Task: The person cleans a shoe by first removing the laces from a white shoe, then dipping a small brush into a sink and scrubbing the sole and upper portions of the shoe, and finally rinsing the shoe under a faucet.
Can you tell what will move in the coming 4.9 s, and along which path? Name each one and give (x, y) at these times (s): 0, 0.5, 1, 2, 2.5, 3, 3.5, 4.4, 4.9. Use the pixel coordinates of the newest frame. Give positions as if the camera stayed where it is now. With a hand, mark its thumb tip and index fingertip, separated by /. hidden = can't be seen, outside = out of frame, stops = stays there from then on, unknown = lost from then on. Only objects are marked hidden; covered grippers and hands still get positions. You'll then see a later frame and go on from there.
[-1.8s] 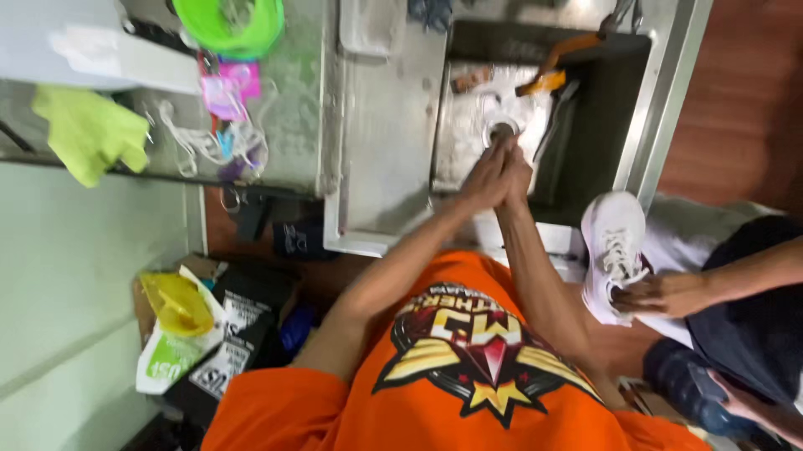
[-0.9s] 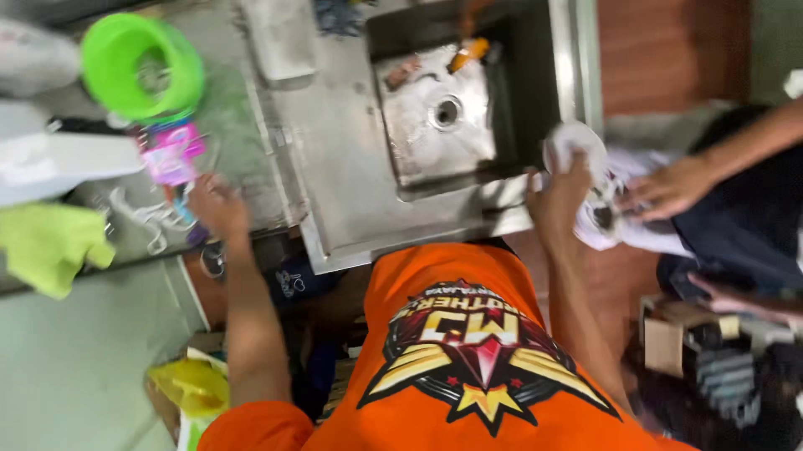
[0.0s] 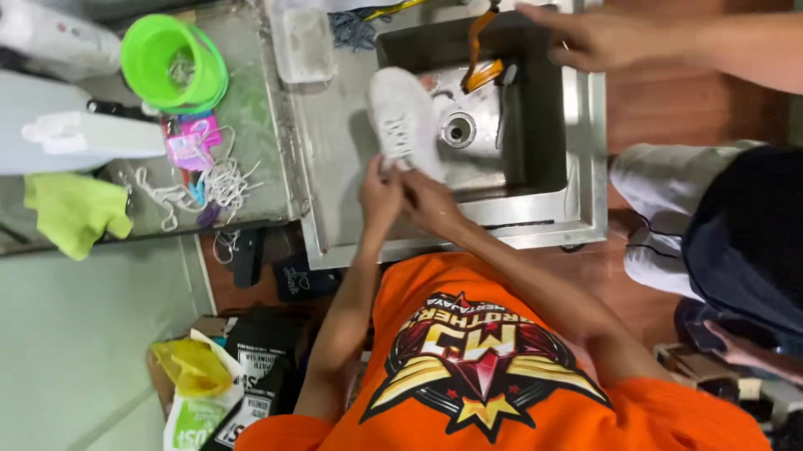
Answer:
white sneaker: (405, 129) (348, 193) (342, 193) (346, 194) (344, 194) (341, 193) (346, 195) (350, 196) (357, 205)
sneaker's white shoelace: (398, 138) (340, 195) (336, 209) (337, 197) (327, 201) (301, 226) (339, 193) (316, 224) (308, 236)
left hand: (394, 164)/(380, 153) (340, 203)/(340, 199) (347, 221)/(344, 215) (343, 206)/(341, 214) (300, 211)/(305, 210) (167, 259)/(178, 243) (337, 204)/(332, 205) (288, 225)/(295, 236) (265, 227)/(260, 243)
right hand: (394, 201)/(396, 185) (372, 201)/(359, 195) (361, 194)/(361, 195) (435, 129)/(437, 126) (374, 192)/(373, 186) (345, 209)/(345, 206) (530, 151)/(523, 153) (394, 208)/(388, 188) (386, 217)/(382, 207)

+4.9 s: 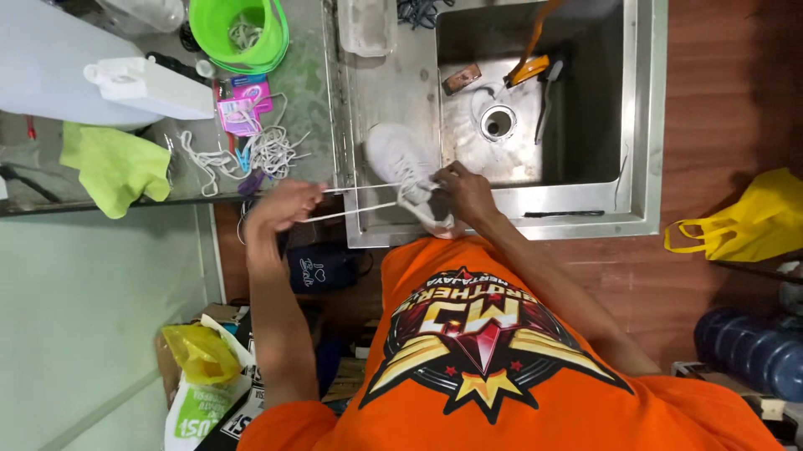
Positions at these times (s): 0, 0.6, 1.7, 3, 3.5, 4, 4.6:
white sneaker: (409, 178) (413, 184) (434, 166) (431, 169) (427, 166) (418, 167) (418, 167)
sneaker's white shoelace: (376, 192) (374, 198) (418, 163) (421, 159) (423, 159) (421, 163) (415, 163)
left hand: (322, 188)/(316, 203) (427, 189)/(424, 191) (420, 225)/(417, 228) (419, 175)/(422, 167) (425, 177)/(421, 164) (423, 178)/(419, 180) (419, 174)/(415, 174)
right hand: (437, 193)/(434, 181) (446, 194)/(444, 182) (443, 171)/(443, 172) (452, 171)/(450, 172) (541, 113)/(532, 118) (438, 176)/(437, 173) (428, 163)/(427, 163)

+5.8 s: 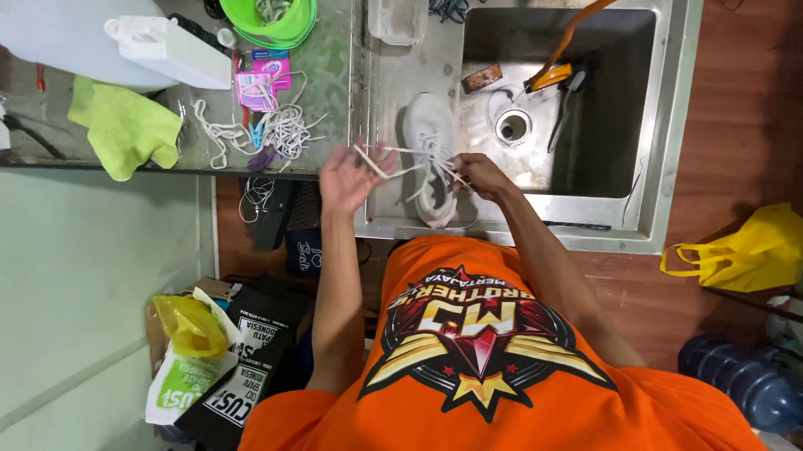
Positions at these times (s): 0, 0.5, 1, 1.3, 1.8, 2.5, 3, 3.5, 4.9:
white sneaker: (430, 158) (419, 159) (454, 153) (423, 155) (420, 163) (432, 161) (428, 164) (425, 164) (434, 166)
sneaker's white shoelace: (417, 160) (419, 155) (433, 155) (414, 154) (428, 161) (453, 159) (452, 173) (411, 187) (435, 162)
left hand: (341, 146)/(359, 137) (424, 165)/(414, 165) (382, 169)/(384, 163) (300, 155)/(299, 159) (427, 174)/(413, 146) (429, 182)/(424, 164) (420, 180)/(412, 170) (374, 236)/(380, 234) (427, 180)/(422, 167)
right hand: (456, 168)/(446, 168) (431, 161)/(434, 156) (487, 135)/(483, 136) (491, 148)/(488, 151) (484, 150)/(471, 134) (542, 147)/(542, 145) (508, 211)/(490, 194) (443, 166)/(442, 159) (499, 190)/(489, 196)

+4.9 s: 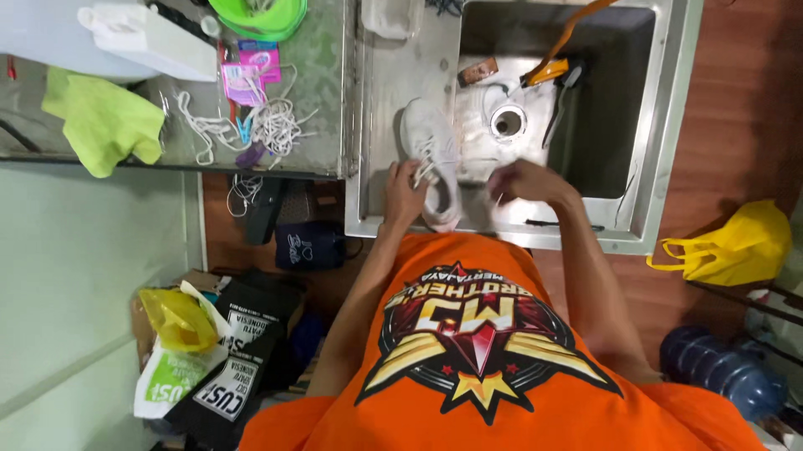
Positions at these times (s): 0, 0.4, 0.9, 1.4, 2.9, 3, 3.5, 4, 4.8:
white sneaker: (432, 163) (431, 159) (434, 154) (453, 165) (430, 153) (431, 155) stops
sneaker's white shoelace: (433, 160) (442, 146) (446, 152) (441, 157) (452, 128) (448, 132) (412, 146) (443, 133) (412, 120)
left hand: (425, 178)/(419, 164) (429, 156)/(427, 170) (436, 141)/(435, 152) (347, 126)/(377, 145) (418, 164)/(422, 153) (421, 164)/(419, 167) (355, 137)/(355, 132) (422, 169)/(425, 153) (428, 169)/(440, 154)
right hand: (498, 190)/(487, 196) (449, 173)/(448, 169) (454, 179)/(458, 157) (472, 176)/(480, 173) (436, 164)/(438, 159) (429, 172)/(437, 168) (443, 160)/(435, 163) (445, 148)/(444, 148) unknown

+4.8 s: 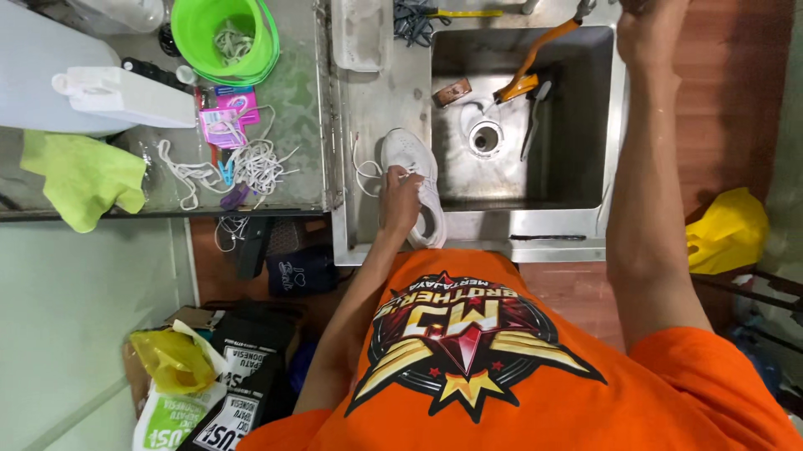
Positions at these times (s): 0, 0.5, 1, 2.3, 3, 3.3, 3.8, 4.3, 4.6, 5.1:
sneaker's white shoelace: (399, 165) (399, 165) (413, 178) (406, 186) (408, 194) (403, 200) (410, 189) (434, 186) (418, 186) (444, 187)
left hand: (411, 194)/(421, 179) (416, 183)/(413, 186) (415, 181)/(407, 178) (404, 199)/(414, 184) (417, 209)/(404, 182) (404, 218)/(394, 218) (414, 195)/(404, 173) (413, 203)/(417, 179) (410, 203)/(414, 179) (408, 202)/(408, 177)

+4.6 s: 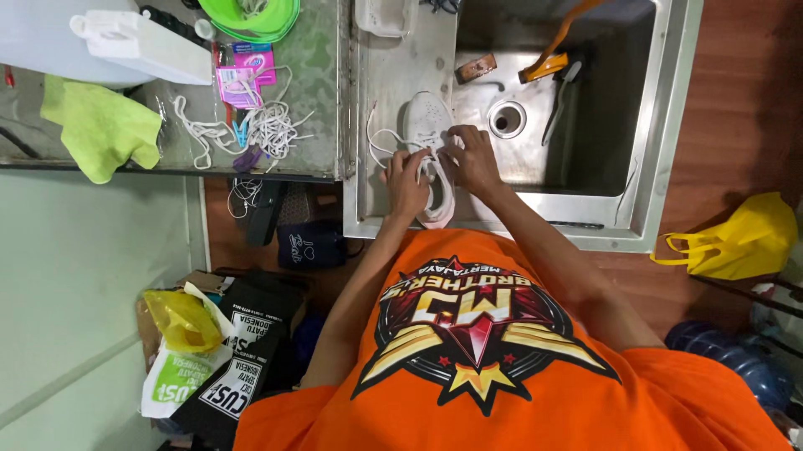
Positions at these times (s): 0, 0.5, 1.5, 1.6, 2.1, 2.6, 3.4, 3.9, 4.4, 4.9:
white sneaker: (430, 155) (423, 155) (406, 164) (403, 166) (399, 173) (410, 173) (450, 167) (450, 169) (447, 163) (442, 169)
sneaker's white shoelace: (429, 143) (460, 143) (402, 156) (402, 159) (406, 188) (407, 176) (412, 181) (389, 168) (371, 176) (409, 193)
left hand: (422, 175)/(427, 150) (420, 174)/(421, 147) (419, 177)/(414, 175) (420, 184)/(410, 187) (420, 234)/(414, 241) (399, 153)/(401, 160) (355, 182)/(365, 186) (288, 186)/(299, 186) (297, 183)/(308, 190) (433, 171)/(430, 168)
right hand: (445, 152)/(446, 150) (577, 132)/(570, 135) (424, 161)/(419, 149) (422, 166)/(419, 158) (433, 188)/(427, 174) (440, 188)/(439, 178) (496, 174)/(502, 173) (497, 173)/(502, 170) (486, 170)/(486, 167) (466, 178)/(470, 178)

